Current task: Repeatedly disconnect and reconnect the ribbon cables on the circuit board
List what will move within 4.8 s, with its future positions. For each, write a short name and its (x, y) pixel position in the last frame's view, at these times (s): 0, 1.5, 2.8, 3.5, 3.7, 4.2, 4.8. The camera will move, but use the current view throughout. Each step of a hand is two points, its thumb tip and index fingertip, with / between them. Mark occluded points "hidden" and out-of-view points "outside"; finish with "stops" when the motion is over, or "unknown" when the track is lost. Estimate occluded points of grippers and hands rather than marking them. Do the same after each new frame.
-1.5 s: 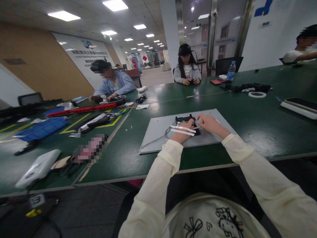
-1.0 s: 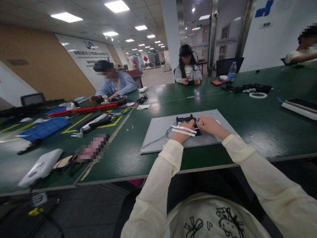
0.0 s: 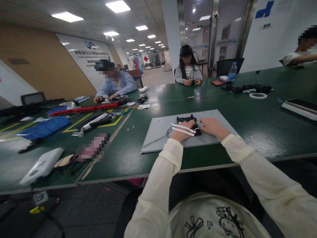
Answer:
white ribbon strip: (184, 127) (191, 107) (195, 119) (195, 117) (194, 115) (195, 116) (194, 118)
white ribbon strip: (183, 131) (182, 131) (182, 121) stops
left hand: (193, 131)/(192, 126) (190, 130)/(191, 128) (190, 119)/(190, 121) (189, 119)/(189, 116) (188, 120)/(188, 114) (188, 120)/(186, 111) (189, 120)/(191, 118)
right hand: (203, 126)/(202, 123) (199, 112)/(200, 116) (200, 122)/(201, 126) (198, 116)/(200, 121) (196, 114)/(199, 118) (197, 117)/(199, 120) (199, 120)/(199, 122)

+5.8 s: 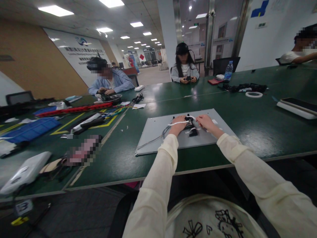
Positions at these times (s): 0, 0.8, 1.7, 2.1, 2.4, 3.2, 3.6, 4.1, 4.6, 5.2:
white ribbon strip: (178, 122) (179, 122) (178, 125) (178, 125) (180, 124) (179, 117) (164, 124) (161, 129) stops
left hand: (185, 120)/(188, 118) (185, 121)/(188, 118) (185, 119)/(186, 114) (186, 120)/(185, 114) (184, 119)/(185, 113) (176, 116)/(176, 116) (164, 122)/(165, 122) (164, 124)/(165, 124) stops
right hand: (197, 119)/(196, 123) (194, 122)/(200, 123) (190, 126)/(184, 122) (190, 126)/(183, 122) (189, 123)/(187, 124) (188, 120)/(186, 120) (176, 130)/(175, 130) (173, 134)/(173, 134) (172, 135)/(171, 135) (172, 136)/(171, 136)

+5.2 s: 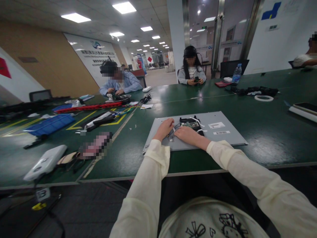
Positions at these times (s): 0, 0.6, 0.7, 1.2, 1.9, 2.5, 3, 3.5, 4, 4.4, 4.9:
grey flat display panel: (195, 133) (195, 133) (195, 133) (195, 133) (195, 131) (220, 120) (236, 118) (250, 119) stops
white ribbon strip: (174, 129) (175, 130) (175, 130) (175, 131) (234, 107) stops
left hand: (173, 125)/(175, 124) (170, 125)/(170, 122) (170, 125)/(170, 122) (172, 126)/(173, 125) (165, 120)/(167, 121) (167, 122)/(169, 124) (168, 124)/(170, 126) (169, 125)/(170, 127) stops
right hand: (179, 136)/(177, 136) (178, 139)/(179, 139) (178, 140)/(179, 140) (177, 140)/(178, 140) (176, 147)/(169, 138) (193, 120)/(193, 114) (205, 114)/(208, 111) (217, 111)/(222, 110) (221, 117)/(224, 114) (224, 116)/(228, 115) (226, 115)/(232, 112)

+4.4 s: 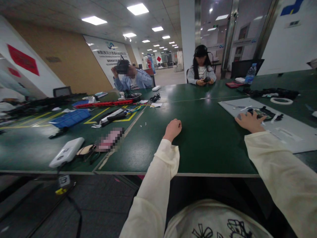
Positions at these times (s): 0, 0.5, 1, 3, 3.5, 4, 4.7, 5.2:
circuit board in black frame with cables: (263, 114) (263, 114) (263, 114) hidden (254, 112) (241, 112) (221, 114) (201, 128)
left hand: (180, 125)/(181, 127) (180, 125)/(181, 127) (181, 125)/(182, 126) (180, 125)/(182, 126) (181, 125)/(182, 126) (181, 125)/(182, 126) (180, 123)/(182, 124) (189, 122)/(189, 117)
right hand: (236, 117)/(240, 116) (238, 116)/(244, 114) (238, 116)/(245, 112) unknown

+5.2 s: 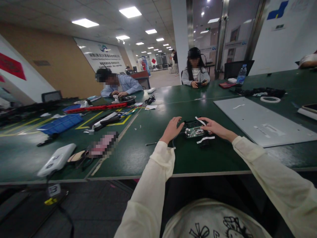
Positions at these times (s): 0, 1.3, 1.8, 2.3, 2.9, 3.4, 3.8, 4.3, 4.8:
white ribbon strip: (239, 106) (239, 106) (237, 107) (235, 108) (189, 108) (175, 132) (176, 132) (175, 131) (173, 130)
left hand: (183, 124)/(183, 118) (191, 138)/(187, 122) (192, 138)/(188, 125) (191, 138)/(188, 126) (191, 138)/(187, 125) (186, 138)/(187, 126) (191, 139)/(188, 125) (192, 139)/(187, 123) (190, 136)/(186, 120)

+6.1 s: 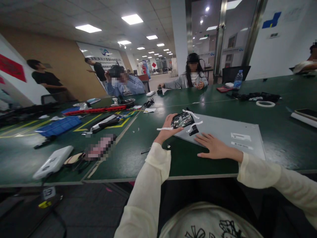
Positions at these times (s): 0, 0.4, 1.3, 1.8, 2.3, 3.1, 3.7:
grey flat display panel: (218, 134) (207, 144) (202, 141) (196, 140) stops
circuit board in black frame with cables: (182, 120) (186, 123) (193, 133) (191, 133) (191, 133) (189, 133) (192, 132)
white ribbon strip: (165, 128) (168, 130) (176, 134) (171, 134) (159, 141) (144, 157) (146, 161)
left hand: (183, 129)/(178, 115) (186, 132)/(182, 117) (192, 142)/(190, 125) (186, 141)/(182, 125) (174, 144)/(171, 134) (160, 153)/(159, 143) (161, 153)/(161, 145)
right hand: (199, 156)/(195, 138) (201, 184)/(186, 163) (205, 181)/(190, 173) (208, 135)/(205, 126) (208, 131)/(207, 125) (194, 141)/(188, 125) (197, 138)/(192, 126)

